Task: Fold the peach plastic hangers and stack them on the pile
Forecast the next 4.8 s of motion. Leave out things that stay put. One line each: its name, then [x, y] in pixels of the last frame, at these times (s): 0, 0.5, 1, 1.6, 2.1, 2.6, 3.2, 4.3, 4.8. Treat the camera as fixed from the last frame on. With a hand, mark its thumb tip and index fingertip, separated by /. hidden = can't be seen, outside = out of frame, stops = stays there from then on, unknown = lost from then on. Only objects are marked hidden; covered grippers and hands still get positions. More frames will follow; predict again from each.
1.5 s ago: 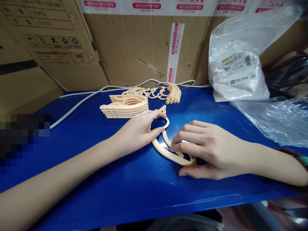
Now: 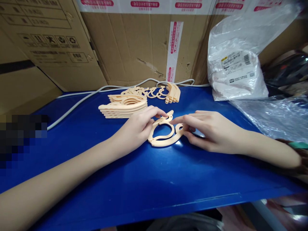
peach folding plastic hanger: [165, 131] [168, 133] [175, 136] [176, 136] [174, 139] [172, 142] [173, 139] [174, 124] [125, 87]
left hand: [156, 120]/[167, 118] [155, 124]/[171, 119] [160, 134]/[174, 119] [165, 144]/[176, 120] [174, 155]/[172, 122] [166, 158]/[168, 130] [169, 157]/[172, 125] [166, 139]/[174, 108] [126, 97]/[127, 75]
right hand: [185, 133]/[171, 125] [182, 136]/[177, 134] [184, 136]/[177, 132] [182, 150]/[170, 133] [186, 168]/[168, 142] [185, 159]/[168, 133] [187, 119]/[180, 117] [188, 122]/[194, 132] [195, 94]/[180, 115]

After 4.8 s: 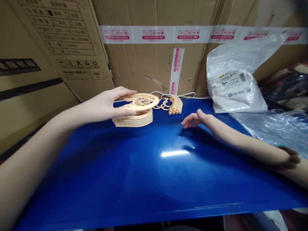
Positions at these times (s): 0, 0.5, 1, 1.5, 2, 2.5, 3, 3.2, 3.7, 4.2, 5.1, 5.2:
peach folding plastic hanger: [137, 103] [134, 108] [134, 109] stops
left hand: [138, 112]/[138, 93] [133, 116]/[134, 100] [131, 117]/[133, 101] stops
right hand: [193, 111]/[182, 126] [186, 124]/[180, 131] [186, 125]/[180, 132] [185, 125]/[180, 132] [185, 125]/[180, 132] [185, 126]/[180, 132] [185, 126]/[180, 132] [186, 126]/[180, 132] [186, 126]/[180, 132] [186, 128]/[181, 132] [180, 137]/[174, 130] [180, 137]/[174, 130]

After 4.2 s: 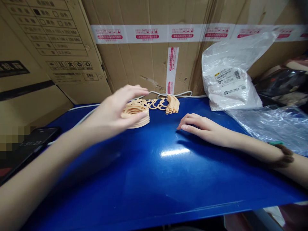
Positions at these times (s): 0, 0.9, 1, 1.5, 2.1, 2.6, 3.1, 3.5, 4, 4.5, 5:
peach plastic hanger hook: hidden hidden hidden hidden [157, 97] [176, 125] [170, 137] [169, 139] [170, 143] stops
left hand: [147, 114]/[149, 96] [167, 149]/[169, 132] [166, 149]/[168, 132] [166, 148]/[168, 133] [164, 148]/[167, 133] [166, 147]/[165, 124] [167, 148]/[170, 129] [165, 148]/[170, 133] stops
right hand: [182, 129]/[177, 132] [177, 137]/[171, 130] [177, 137]/[170, 131] [168, 106]/[169, 106] [159, 100]/[161, 100] [178, 133]/[181, 133] [175, 144]/[179, 146] [173, 146]/[176, 146] [166, 101]/[174, 102] [167, 103]/[172, 101] [174, 102]/[173, 98]

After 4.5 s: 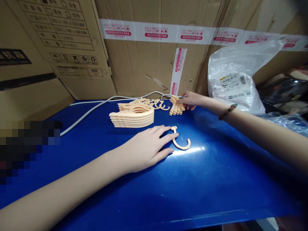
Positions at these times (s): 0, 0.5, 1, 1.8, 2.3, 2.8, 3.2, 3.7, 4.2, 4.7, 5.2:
peach plastic hanger hook: [178, 145] [178, 145] [180, 149] [183, 156] [183, 156] [183, 155] [192, 155] [188, 121] [185, 121] [184, 126] [188, 120]
peach plastic hanger arm: hidden [188, 105] [192, 109] [186, 132] [185, 132] [183, 130] [180, 129] [165, 154] [153, 165] [164, 143] [170, 142]
peach plastic hanger arm: hidden [183, 103] [188, 104] [185, 119] [187, 125] [179, 122] stops
left hand: [174, 150]/[178, 135] [174, 150]/[177, 135] [173, 151]/[182, 141] [170, 134]/[169, 131] [173, 143]/[174, 140] [173, 143]/[174, 132] [176, 147]/[178, 130] [174, 144]/[177, 137] [176, 144]/[162, 147] [166, 145]/[161, 148] [171, 146]/[163, 149]
right hand: [173, 104]/[178, 102] [180, 104]/[179, 99] [186, 106]/[184, 102] [185, 120]/[185, 124] [181, 124]/[181, 124] [188, 147]/[182, 145] [188, 149]/[188, 150] [184, 135]/[191, 138] [183, 128]/[189, 134] [184, 134]/[190, 140] [185, 127]/[186, 130]

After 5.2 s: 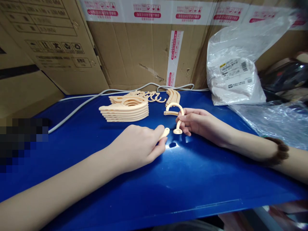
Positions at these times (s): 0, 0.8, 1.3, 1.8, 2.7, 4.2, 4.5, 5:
peach plastic hanger hook: [180, 110] [180, 112] [179, 113] [181, 113] [179, 115] [180, 115] [180, 112] [170, 109]
peach plastic hanger arm: [164, 135] [165, 130] [169, 134] [170, 134] [169, 136] [169, 137] [163, 135] [152, 141]
peach plastic hanger arm: [173, 114] [173, 114] [173, 114] [173, 114] [173, 114] [173, 114] [173, 114] [179, 114]
left hand: [164, 139]/[155, 143] [164, 136]/[157, 143] [168, 138]/[163, 140] [170, 139]/[162, 142] [170, 141]/[159, 144] [167, 141]/[160, 142] [164, 139]/[166, 136] [170, 130]/[166, 134]
right hand: [178, 118]/[179, 122] [180, 119]/[175, 109] [179, 122]/[172, 109] [180, 123]/[175, 110] [177, 126]/[173, 112] [177, 125]/[172, 111] [176, 127]/[174, 109] [181, 118]/[179, 115]

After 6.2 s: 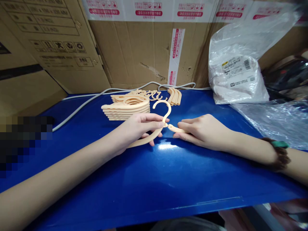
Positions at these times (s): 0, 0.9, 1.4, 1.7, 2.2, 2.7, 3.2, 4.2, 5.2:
peach plastic hanger hook: [168, 107] [173, 112] [174, 113] [173, 112] [173, 112] [174, 113] [172, 116] [175, 116] [172, 104]
peach plastic hanger arm: [145, 141] [146, 144] [149, 144] [149, 145] [152, 143] [143, 136] [142, 136] [143, 137] [162, 133]
peach plastic hanger arm: [179, 130] [177, 134] [177, 137] [178, 137] [178, 135] [177, 134] [176, 134] [176, 134] [177, 128]
left hand: [166, 125]/[169, 124] [171, 132]/[172, 133] [170, 134]/[173, 135] [172, 133]/[173, 135] [171, 131]/[174, 132] [168, 136]/[166, 137] [167, 133]/[161, 140] [167, 136]/[163, 138] [170, 139]/[172, 133]
right hand: [174, 136]/[186, 136] [176, 140]/[182, 136] [177, 144]/[181, 140] [177, 142]/[185, 142] [175, 139]/[186, 141] [173, 138]/[185, 141] [174, 138]/[185, 141] [172, 139]/[184, 142] [172, 133]/[181, 135]

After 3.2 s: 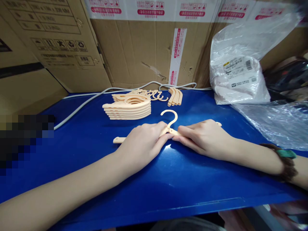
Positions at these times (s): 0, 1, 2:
peach plastic hanger hook: [175, 116] [177, 116] [174, 104]
peach plastic hanger arm: [144, 136] [145, 136] [165, 133]
left hand: [170, 133]/[163, 139] [169, 136]/[165, 138] [172, 138]/[175, 133]
right hand: [176, 138]/[187, 141] [175, 139]/[186, 142] [174, 133]/[183, 135]

